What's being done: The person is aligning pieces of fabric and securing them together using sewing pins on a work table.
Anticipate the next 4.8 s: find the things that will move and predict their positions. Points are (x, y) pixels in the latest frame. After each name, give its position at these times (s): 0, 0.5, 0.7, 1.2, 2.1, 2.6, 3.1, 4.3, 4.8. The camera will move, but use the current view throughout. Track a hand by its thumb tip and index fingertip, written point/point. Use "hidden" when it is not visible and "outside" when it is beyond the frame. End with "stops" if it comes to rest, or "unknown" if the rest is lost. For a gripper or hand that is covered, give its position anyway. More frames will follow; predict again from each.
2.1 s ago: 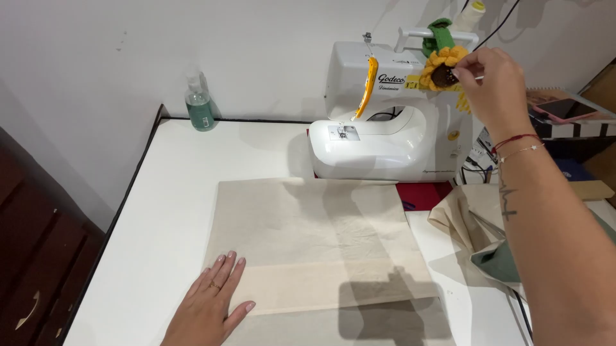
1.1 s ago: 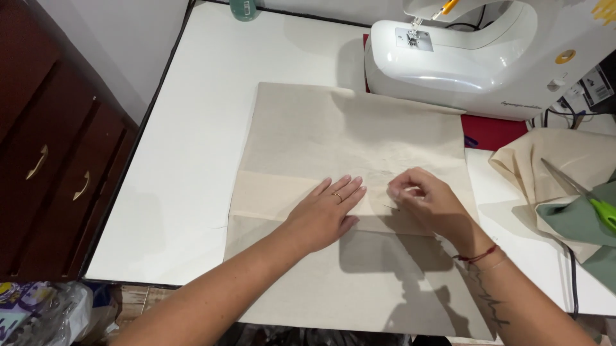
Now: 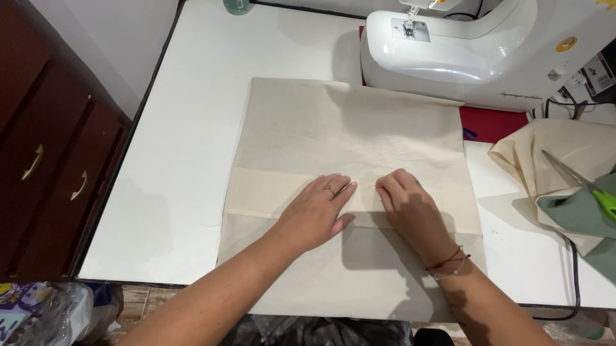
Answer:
red-headed sewing pin: hidden hidden hidden hidden (377, 231) (375, 231) (374, 230) (365, 222) (365, 222)
left hand: (351, 215)/(354, 187) (352, 217)/(354, 189) (352, 218)/(356, 191) (344, 221)/(350, 196) (361, 254)/(362, 232) (364, 259)/(363, 231) (362, 258)/(365, 227) (219, 231)/(214, 195) (224, 236)/(221, 215)
right hand: (377, 189)/(380, 190) (374, 189)/(377, 189) (373, 189)/(375, 190) (378, 204)/(371, 193) (387, 231)/(381, 221) (399, 242)/(387, 225) (384, 228)/(381, 227) (480, 148)/(476, 122) unknown

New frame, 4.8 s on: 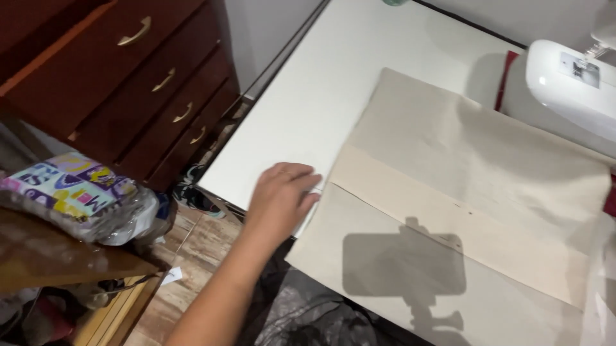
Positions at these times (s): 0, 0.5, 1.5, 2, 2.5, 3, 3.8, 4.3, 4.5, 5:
blue thread snips: hidden hidden (334, 190) (494, 238) outside (608, 265) stops
left hand: (316, 199)/(319, 180) (314, 188)/(316, 187) (318, 185)/(316, 185) (122, 155)/(124, 162) (173, 148)/(167, 126) (302, 169)/(311, 156) (354, 193)/(376, 155) (351, 190)/(368, 157) (346, 160)/(350, 154) (354, 164)/(344, 147)

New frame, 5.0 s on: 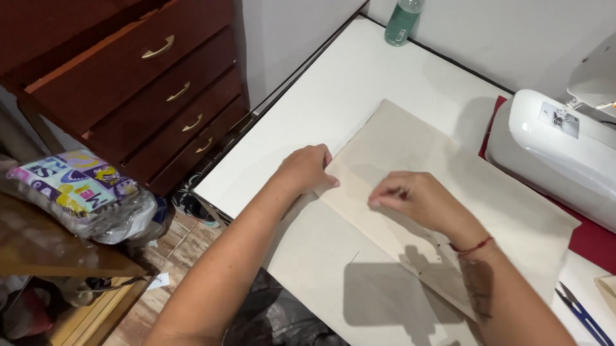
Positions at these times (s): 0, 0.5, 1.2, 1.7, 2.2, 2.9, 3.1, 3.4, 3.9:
black-headed sewing pin: (372, 204) (355, 179) (350, 180) (350, 179) (353, 180) (353, 181) (354, 179) (354, 179) (349, 184)
left hand: (334, 185)/(327, 168) (339, 187)/(354, 176) (340, 191)/(356, 173) (336, 191)/(356, 155) (338, 195)/(355, 148) (335, 187)/(354, 140) (333, 197)/(354, 149) (334, 197)/(358, 148) (336, 196)/(360, 152)
right hand: (374, 205)/(370, 202) (357, 183)/(358, 179) (354, 183)/(352, 181) (353, 182)/(354, 177) (358, 180)/(357, 179) (356, 179)/(356, 179) (357, 178)/(358, 179) (358, 179)/(357, 180) (351, 185)/(351, 183)

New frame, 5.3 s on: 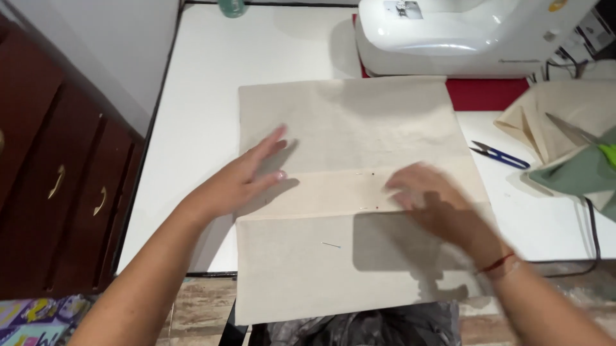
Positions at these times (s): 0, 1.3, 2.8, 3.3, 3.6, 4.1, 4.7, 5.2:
cream and green layered fabric panel: (356, 194) (347, 196) (346, 204) (350, 198) stops
teal-headed sewing pin: (333, 245) hidden (466, 186) (463, 183) (464, 187) stops
left hand: (283, 174)/(282, 126) (467, 175)/(477, 166) (459, 180)/(473, 176) (463, 173)/(482, 172) (455, 177)/(475, 173) (456, 173)/(475, 169) (456, 166)/(457, 160) (456, 172)/(464, 172)
right hand: (393, 196)/(389, 191) (491, 190)/(484, 190) (473, 185)/(467, 184) (472, 181)/(470, 176) (472, 187)/(473, 184) (469, 187)/(472, 186) (468, 191)/(467, 190) (469, 185)/(469, 185)

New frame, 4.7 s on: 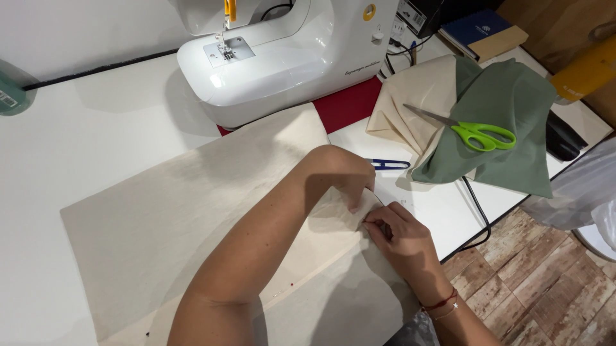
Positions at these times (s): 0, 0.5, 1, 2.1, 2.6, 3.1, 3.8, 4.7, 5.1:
cream and green layered fabric panel: (264, 274) (265, 274) (265, 274) (272, 274) (310, 316) (269, 313) (240, 329) (251, 333) (254, 312)
teal-headed sewing pin: (364, 222) (363, 220) (366, 219) (369, 209) hidden hidden hidden hidden hidden
left hand: (350, 207)/(348, 200) (352, 212)/(360, 203) (347, 195)/(360, 185) outside/(109, 340) outside outside outside (136, 331)/(96, 283) (100, 307)/(45, 273)
right hand: (371, 225)/(369, 224) (369, 221)/(369, 220) (372, 225)/(376, 221) (416, 225)/(383, 214) (432, 180)/(424, 160) (350, 160)/(350, 163) (356, 334)/(317, 296) (319, 237)/(298, 190) (328, 208)/(316, 162)

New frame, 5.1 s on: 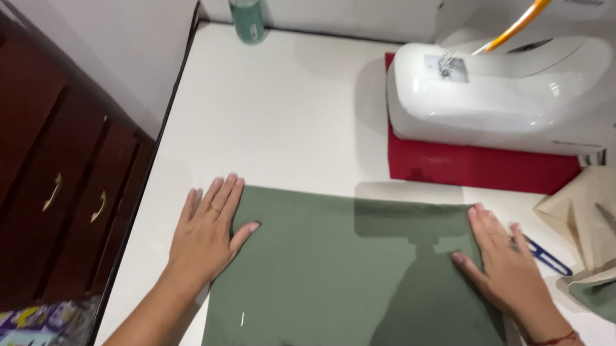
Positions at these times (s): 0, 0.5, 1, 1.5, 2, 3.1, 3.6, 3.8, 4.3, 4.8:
cream and green layered fabric panel: (354, 308) (358, 303) (358, 298) (357, 293) (354, 285) (355, 281) (357, 283) (358, 282) (372, 280) (378, 268)
left hand: (255, 226)/(239, 181) (311, 196)/(309, 193) (321, 214)/(317, 205) (312, 208)/(325, 194) (314, 200)/(327, 181) (290, 188)/(276, 193) (337, 185)/(319, 190) (408, 193)/(399, 199) (430, 218)/(431, 214) (436, 202)/(445, 192)
right hand: (456, 260)/(471, 213) (390, 206)/(386, 188) (359, 211)/(360, 206) (363, 213)/(366, 206) (359, 200)/(366, 201) (338, 193)/(353, 195) (443, 203)/(447, 214) (454, 208)/(454, 215) (459, 222)/(461, 214) (464, 204)/(465, 207)

